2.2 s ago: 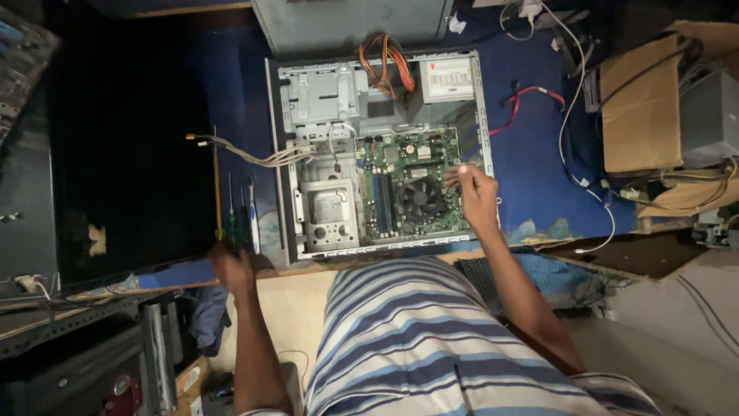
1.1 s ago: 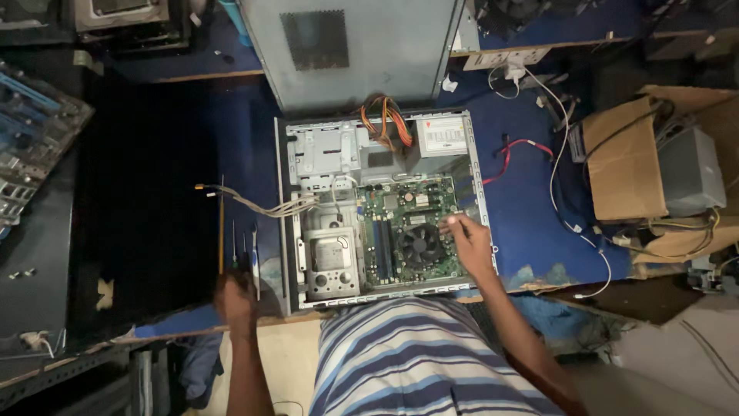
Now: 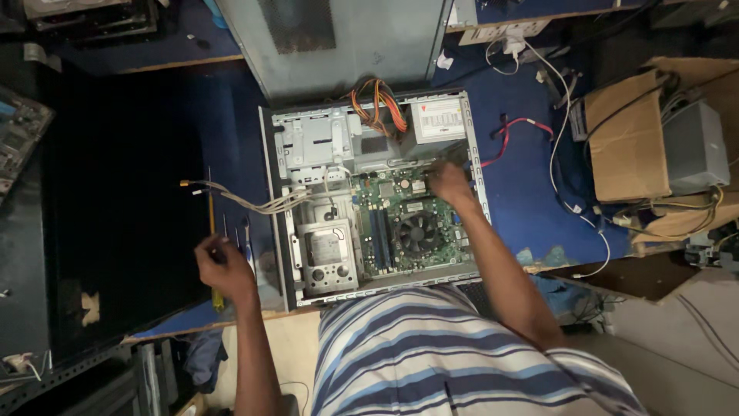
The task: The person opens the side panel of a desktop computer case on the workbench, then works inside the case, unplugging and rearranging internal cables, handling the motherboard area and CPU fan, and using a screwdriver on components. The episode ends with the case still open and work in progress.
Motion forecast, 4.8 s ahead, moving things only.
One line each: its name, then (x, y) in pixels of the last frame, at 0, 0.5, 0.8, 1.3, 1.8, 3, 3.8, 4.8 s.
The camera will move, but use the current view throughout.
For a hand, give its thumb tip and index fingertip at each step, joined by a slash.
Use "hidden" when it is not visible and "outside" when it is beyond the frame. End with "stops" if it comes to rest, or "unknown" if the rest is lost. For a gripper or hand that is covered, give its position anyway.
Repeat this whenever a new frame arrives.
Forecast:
left hand: (223, 241)/(216, 239) (248, 241)/(242, 236) (269, 244)/(262, 236) (286, 252)/(280, 244) (292, 259)/(288, 250) (428, 274)/(428, 259) (424, 266)/(423, 254) (422, 266)/(424, 256)
right hand: (428, 173)/(426, 166) (446, 178)/(442, 172) (455, 181)/(453, 177) (468, 196)/(467, 191) (472, 197)/(472, 196) (446, 169)/(441, 161) (406, 168)/(412, 164) (410, 170)/(409, 166)

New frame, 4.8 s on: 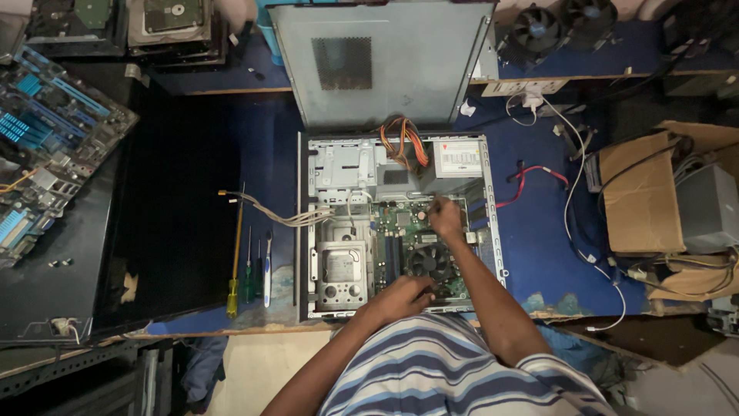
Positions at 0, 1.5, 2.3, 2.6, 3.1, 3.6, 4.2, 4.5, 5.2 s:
left hand: (432, 299)/(434, 289) (434, 296)/(433, 290) (331, 273)/(325, 257) (333, 276)/(329, 258) (270, 271)/(264, 262) (273, 302)/(263, 294) (270, 298)/(259, 296) (261, 287)/(256, 283) (295, 273)/(286, 265)
right hand: (428, 206)/(427, 202) (488, 216)/(482, 211) (493, 206)/(492, 180) (487, 224)/(491, 195) (484, 249)/(494, 227) (488, 246)/(496, 229) (487, 246)/(492, 230) (452, 248)/(448, 239) (412, 239)/(400, 228)

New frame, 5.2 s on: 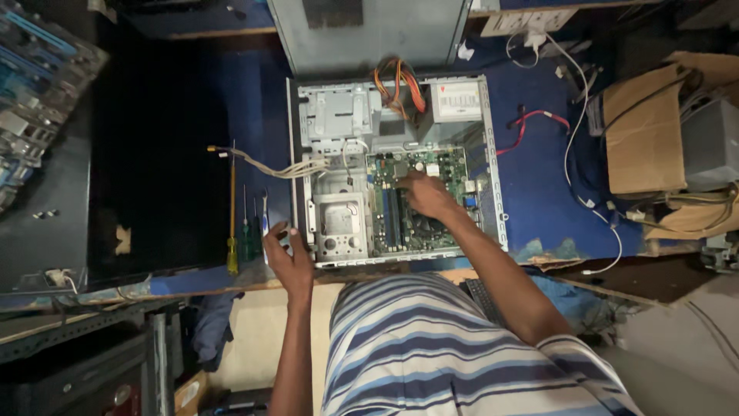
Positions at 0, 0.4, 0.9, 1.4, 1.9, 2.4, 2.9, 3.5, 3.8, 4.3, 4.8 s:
blue RAM stick: (395, 217) (395, 217) (395, 217) (395, 217) (395, 217) (395, 219) (399, 214) (431, 153) (440, 153) (527, 199) (513, 140)
right hand: (410, 195)/(397, 185) (407, 197)/(396, 185) (418, 203)/(398, 188) (419, 198)/(397, 185) (396, 184)/(405, 183) (387, 187)/(398, 185) (388, 191)/(398, 187) (463, 167)/(460, 171) (475, 168)/(470, 174) (537, 213)/(537, 219) (527, 175)/(522, 184)

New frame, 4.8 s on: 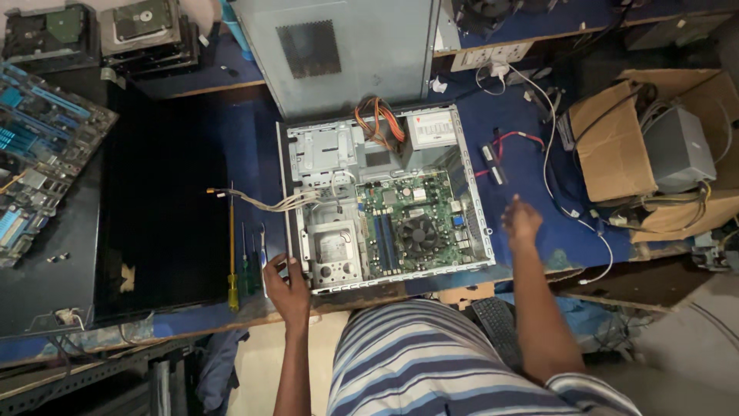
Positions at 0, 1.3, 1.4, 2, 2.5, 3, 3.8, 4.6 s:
left hand: (292, 260)/(283, 256) (296, 259)/(287, 254) (297, 262)/(289, 257) (300, 265)/(289, 261) (300, 264)/(290, 260) (300, 265)/(291, 261) (300, 264)/(290, 261) (269, 275)/(275, 267)
right hand: (514, 192)/(510, 201) (420, 187)/(422, 183) (420, 185)/(423, 182) (415, 190)/(420, 183) (413, 193)/(416, 180) (414, 191)/(418, 185) (411, 195)/(418, 181) (413, 192)/(419, 188)

